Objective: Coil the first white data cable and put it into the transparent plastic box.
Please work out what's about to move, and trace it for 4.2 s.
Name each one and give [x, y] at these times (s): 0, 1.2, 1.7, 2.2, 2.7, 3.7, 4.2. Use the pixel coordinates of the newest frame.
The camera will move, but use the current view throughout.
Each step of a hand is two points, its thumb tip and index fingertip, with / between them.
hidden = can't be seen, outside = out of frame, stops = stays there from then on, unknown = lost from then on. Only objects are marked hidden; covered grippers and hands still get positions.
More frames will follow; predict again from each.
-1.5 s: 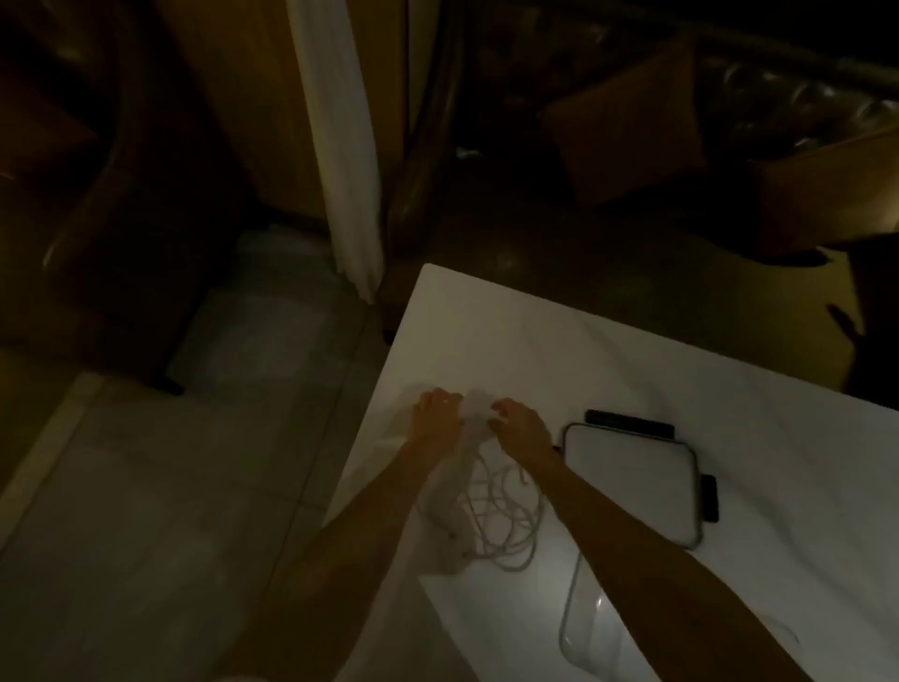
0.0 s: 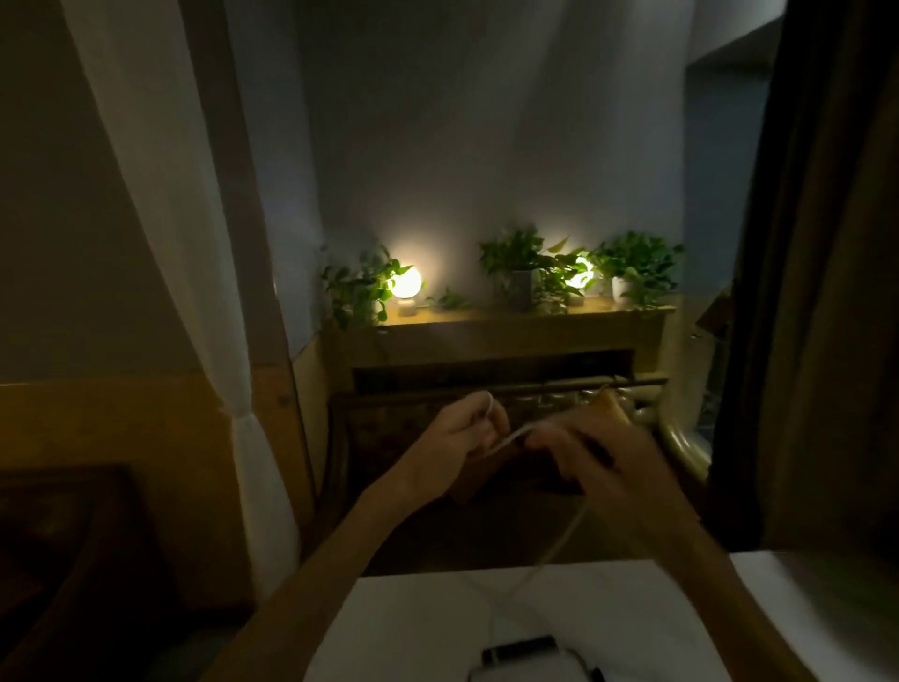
white data cable: [511, 437] [491, 394] [496, 415] [447, 395] [490, 445] [506, 464] [519, 463]
left hand: [489, 422]/[504, 434] [474, 363]/[503, 396] unknown
right hand: [539, 432]/[520, 440] [499, 387]/[477, 410] [515, 391]/[502, 411] [475, 434]/[463, 437] [511, 423]/[496, 414] [527, 449]/[517, 429] [539, 433]/[518, 414]

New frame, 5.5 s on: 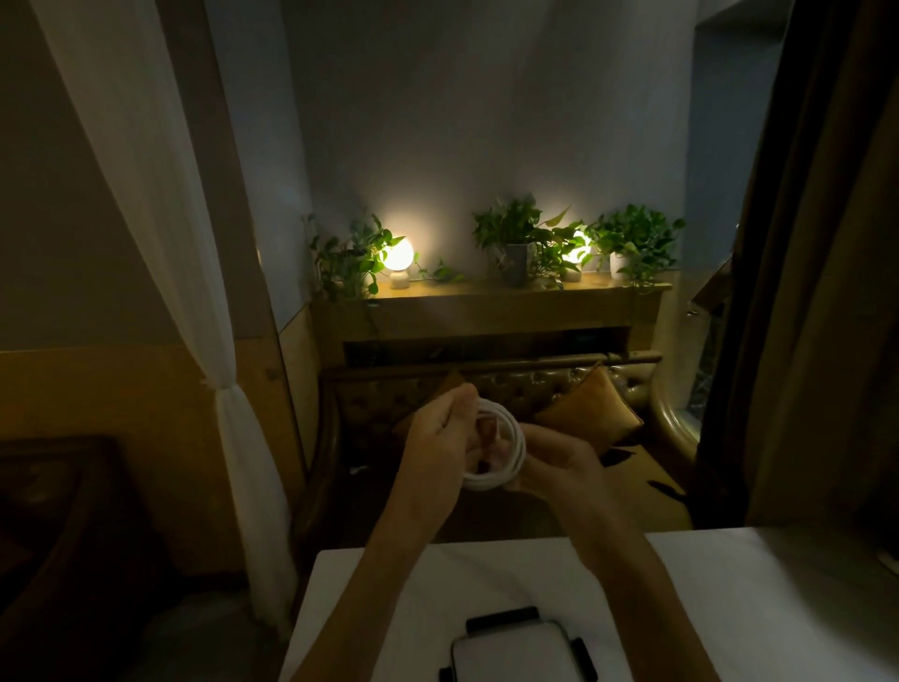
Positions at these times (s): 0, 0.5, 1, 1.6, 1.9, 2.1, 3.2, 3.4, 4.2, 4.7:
white data cable: [489, 444] [495, 455] [500, 441] [504, 475] [532, 496] [539, 499] [564, 505] [565, 499] [571, 468] [578, 483]
left hand: [471, 389]/[503, 414] [472, 412]/[492, 414] [468, 401]/[504, 411] [460, 463]/[479, 441] [479, 477]/[503, 466] [528, 464]/[552, 468] [555, 467]/[558, 456] [581, 473]/[569, 473] [572, 451]/[580, 431] [582, 467]/[596, 459]
right hand: [495, 448]/[476, 429] [498, 473]/[496, 409] [514, 446]/[526, 408] [528, 478]/[514, 441] [557, 503]/[546, 466] [565, 509]/[566, 464] [579, 505]/[572, 471] [590, 492]/[569, 462] [621, 465]/[618, 431] [648, 462]/[618, 445]

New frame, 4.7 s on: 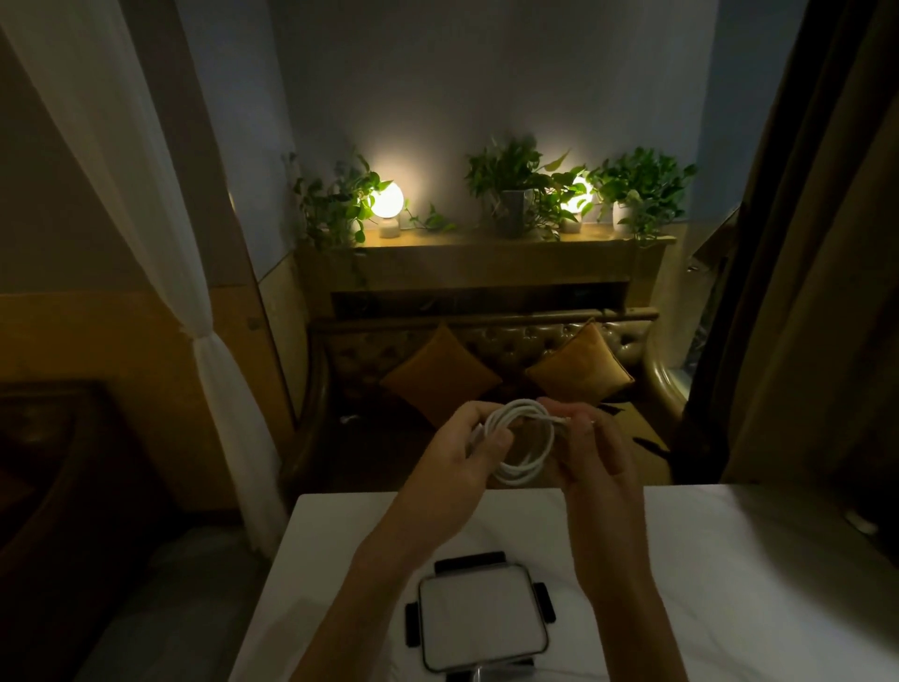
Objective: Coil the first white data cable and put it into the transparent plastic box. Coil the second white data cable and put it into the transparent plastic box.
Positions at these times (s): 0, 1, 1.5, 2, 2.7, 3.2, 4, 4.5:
white data cable: [517, 442] outside outside outside outside outside hidden hidden
white data cable: [356, 681] [356, 681] [356, 681] [356, 681] [344, 681] [282, 628] [487, 413] [470, 409]
left hand: [509, 427]/[524, 418] [466, 679]/[461, 679] outside outside outside [279, 632]/[280, 636] [461, 407]/[507, 458] [454, 360]/[488, 402]
right hand: [578, 423]/[553, 404] outside outside outside outside [290, 614]/[283, 628] [543, 336]/[527, 327] [505, 410]/[488, 423]

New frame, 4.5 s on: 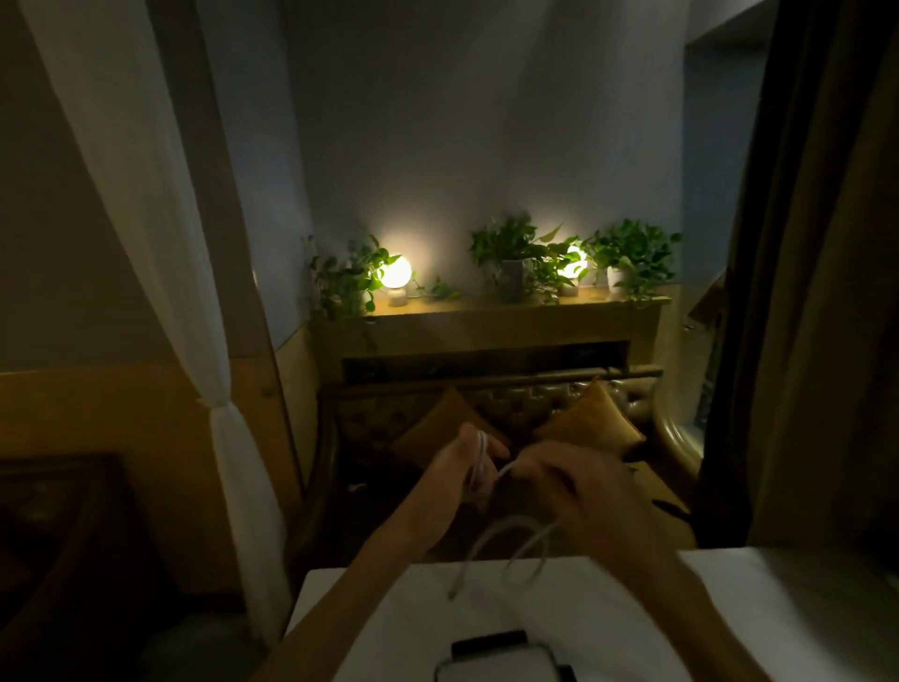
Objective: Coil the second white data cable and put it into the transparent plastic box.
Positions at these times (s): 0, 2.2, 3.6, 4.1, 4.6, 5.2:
white data cable: [486, 471] [529, 461] [473, 551] [480, 585] [497, 592] [502, 580]
left hand: [469, 425]/[502, 465] [530, 461]/[553, 497] [446, 481]/[470, 511] [463, 483]/[478, 513] [489, 567]/[500, 541] [493, 568]/[498, 491]
right hand: [519, 472]/[504, 484] [532, 413]/[514, 419] [476, 548]/[473, 507] [476, 544]/[461, 539] [504, 544]/[501, 551] [518, 539]/[515, 543]

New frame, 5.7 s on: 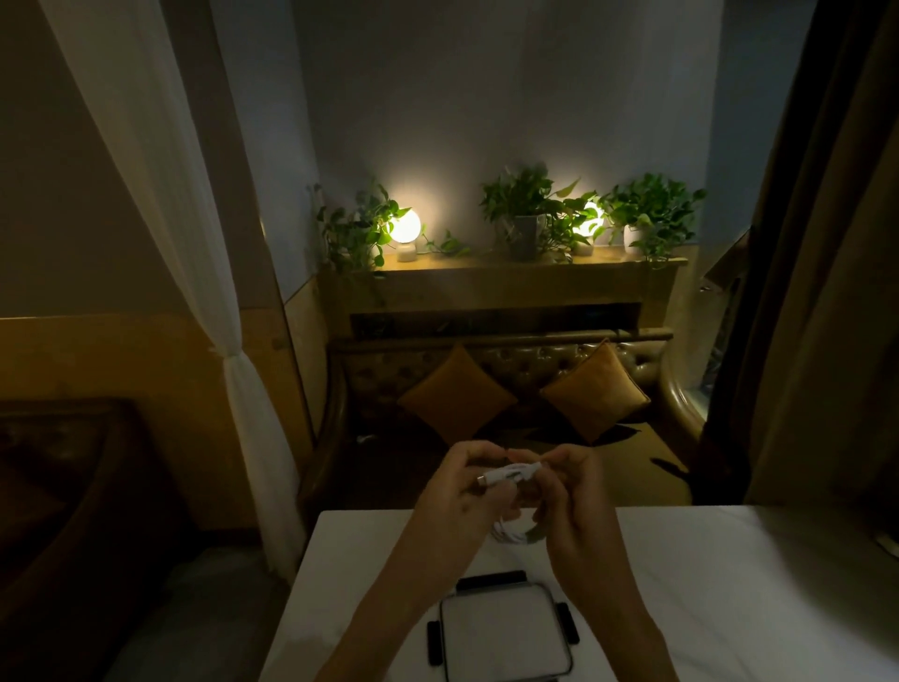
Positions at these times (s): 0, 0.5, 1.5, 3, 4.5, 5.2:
white data cable: [515, 502] [515, 497] [536, 525] [543, 531] [518, 462] [512, 473]
left hand: [512, 483]/[508, 458] [498, 472]/[509, 450] [509, 473]/[522, 489] [506, 483]/[528, 488] [473, 449]/[498, 453] [473, 448]/[493, 453]
right hand: [546, 472]/[540, 462] [552, 466]/[544, 459] [548, 468]/[542, 456] [533, 507]/[545, 463] [569, 453]/[558, 443] [541, 468]/[536, 429]

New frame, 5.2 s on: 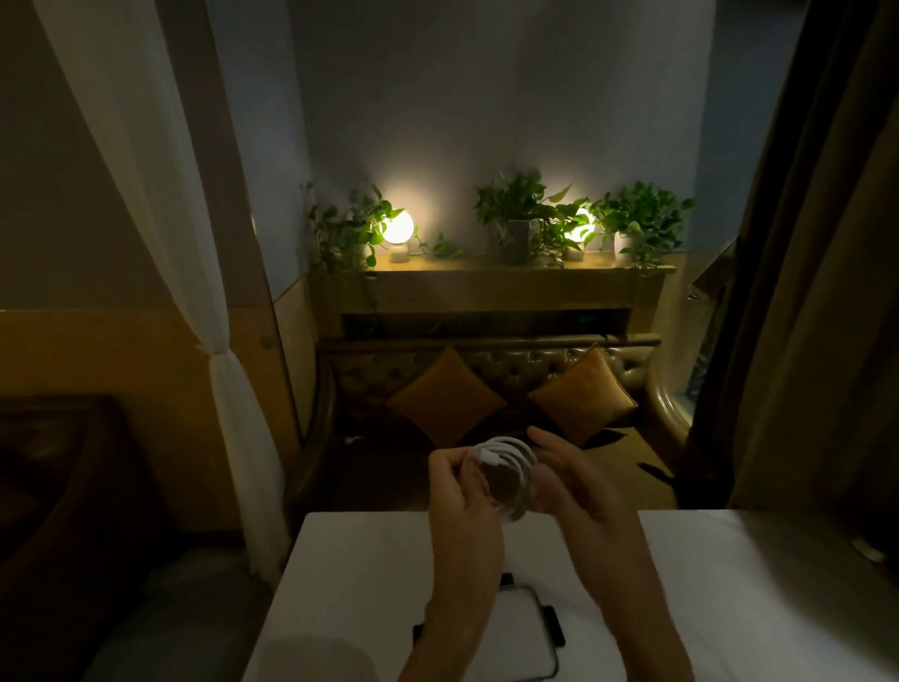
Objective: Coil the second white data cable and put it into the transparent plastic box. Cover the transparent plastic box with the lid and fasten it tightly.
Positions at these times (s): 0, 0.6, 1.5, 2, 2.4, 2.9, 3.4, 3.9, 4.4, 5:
white data cable: [503, 475] [517, 543] [516, 483] [537, 496] outside outside outside stops
clear lid with black clips: [506, 633] [506, 633] [506, 633] [506, 633] [506, 633] [506, 633] [506, 633] [488, 634] [500, 538] outside
left hand: [465, 450]/[485, 455] [490, 514]/[509, 523] [487, 476]/[507, 478] [482, 485]/[488, 478] outside outside outside [430, 631]/[407, 630] [430, 547]/[434, 538] [454, 681]/outside
right hand: [533, 471]/[528, 432] [557, 433]/[556, 420] [503, 465]/[507, 444] [558, 502]/[550, 492] outside outside outside [550, 618]/[557, 621] [571, 543]/[568, 542] outside/[622, 676]

